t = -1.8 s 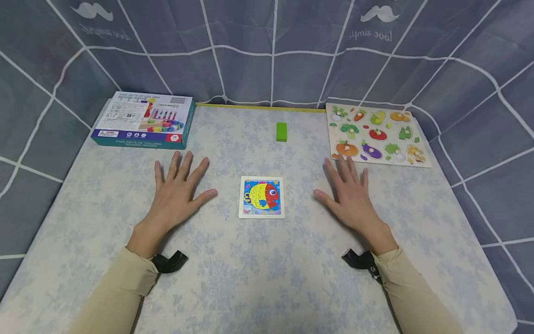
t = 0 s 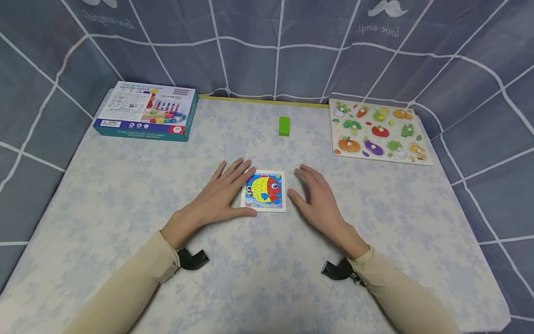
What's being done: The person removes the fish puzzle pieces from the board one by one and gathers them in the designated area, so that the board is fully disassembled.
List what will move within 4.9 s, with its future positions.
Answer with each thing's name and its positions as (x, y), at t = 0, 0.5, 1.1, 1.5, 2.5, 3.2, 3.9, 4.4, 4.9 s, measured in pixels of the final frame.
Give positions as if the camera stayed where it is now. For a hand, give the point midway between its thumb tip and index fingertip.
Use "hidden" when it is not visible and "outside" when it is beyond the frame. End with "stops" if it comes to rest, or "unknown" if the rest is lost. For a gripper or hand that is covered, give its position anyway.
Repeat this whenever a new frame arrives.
red and blue corner puzzle piece: (276, 202) (276, 202) (276, 202) (276, 202) (274, 201) (279, 205) (352, 206) stops
right hand: (290, 181) (275, 202) (274, 203) (273, 203) (267, 205) (275, 207) (346, 208) (333, 198) (271, 201)

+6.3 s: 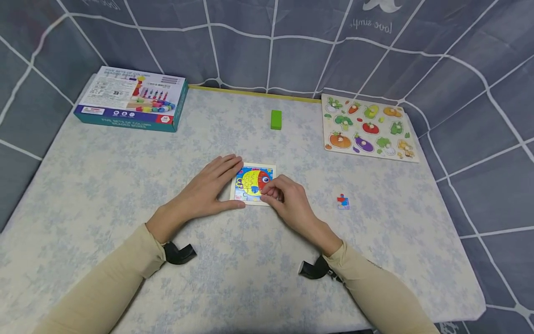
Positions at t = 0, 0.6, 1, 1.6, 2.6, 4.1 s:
yellow and blue fish belly puzzle piece: (253, 196) (253, 195) (252, 195) (252, 191) (252, 192) (278, 192)
right hand: (259, 197) (259, 195) (255, 193) (255, 191) (252, 192) (279, 191)

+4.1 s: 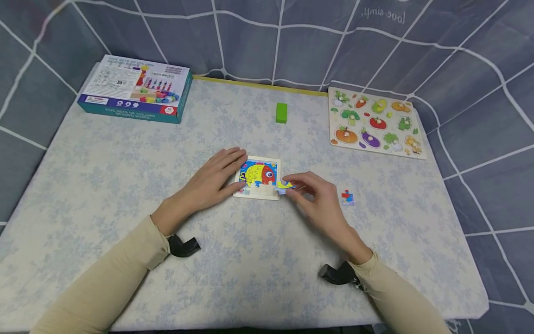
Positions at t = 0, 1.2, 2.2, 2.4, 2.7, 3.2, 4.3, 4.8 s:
yellow and blue fish belly puzzle piece: (283, 187) (328, 199) stops
right hand: (284, 187) (322, 200) (260, 188) (248, 189) stops

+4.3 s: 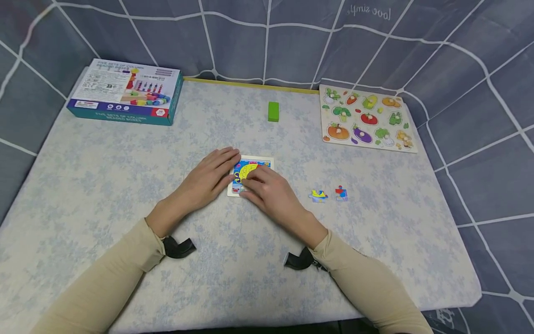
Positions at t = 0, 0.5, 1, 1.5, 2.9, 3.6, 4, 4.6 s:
blue and pink corner puzzle piece: (238, 187) (239, 184) (240, 179) (277, 182) (295, 194) hidden hidden hidden
right hand: (238, 189) (239, 186) (244, 180) (277, 186) (294, 195) (262, 177) stops

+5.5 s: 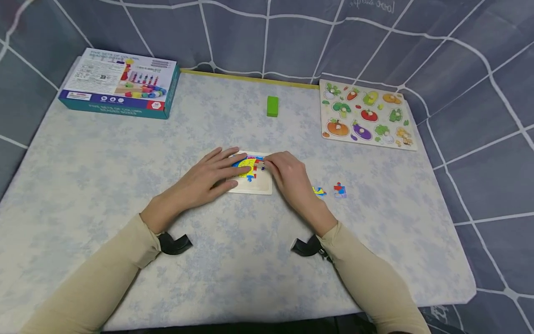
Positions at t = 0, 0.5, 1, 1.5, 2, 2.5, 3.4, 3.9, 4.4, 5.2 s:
red fish face puzzle piece: (262, 163) (262, 163) (263, 161) (262, 160) (260, 168) (260, 176) (262, 179) (312, 170) (333, 172) (336, 173)
right hand: (261, 164) (261, 160) (261, 159) (260, 156) (258, 172) (258, 179) (262, 179) (309, 170) (331, 172) (336, 163)

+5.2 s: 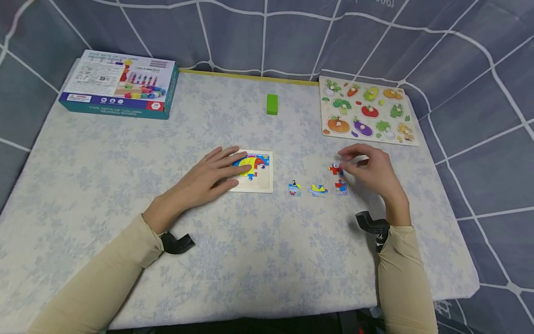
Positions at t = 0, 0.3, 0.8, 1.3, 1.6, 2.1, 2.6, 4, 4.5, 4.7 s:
yellow fish body puzzle piece: (251, 172) (251, 172) (251, 172) (251, 172) (250, 171) (249, 167) (255, 161) (315, 166) stops
right hand: (337, 161) (316, 159) (264, 163) (249, 173) (249, 171) (249, 166) (254, 158) (316, 165) stops

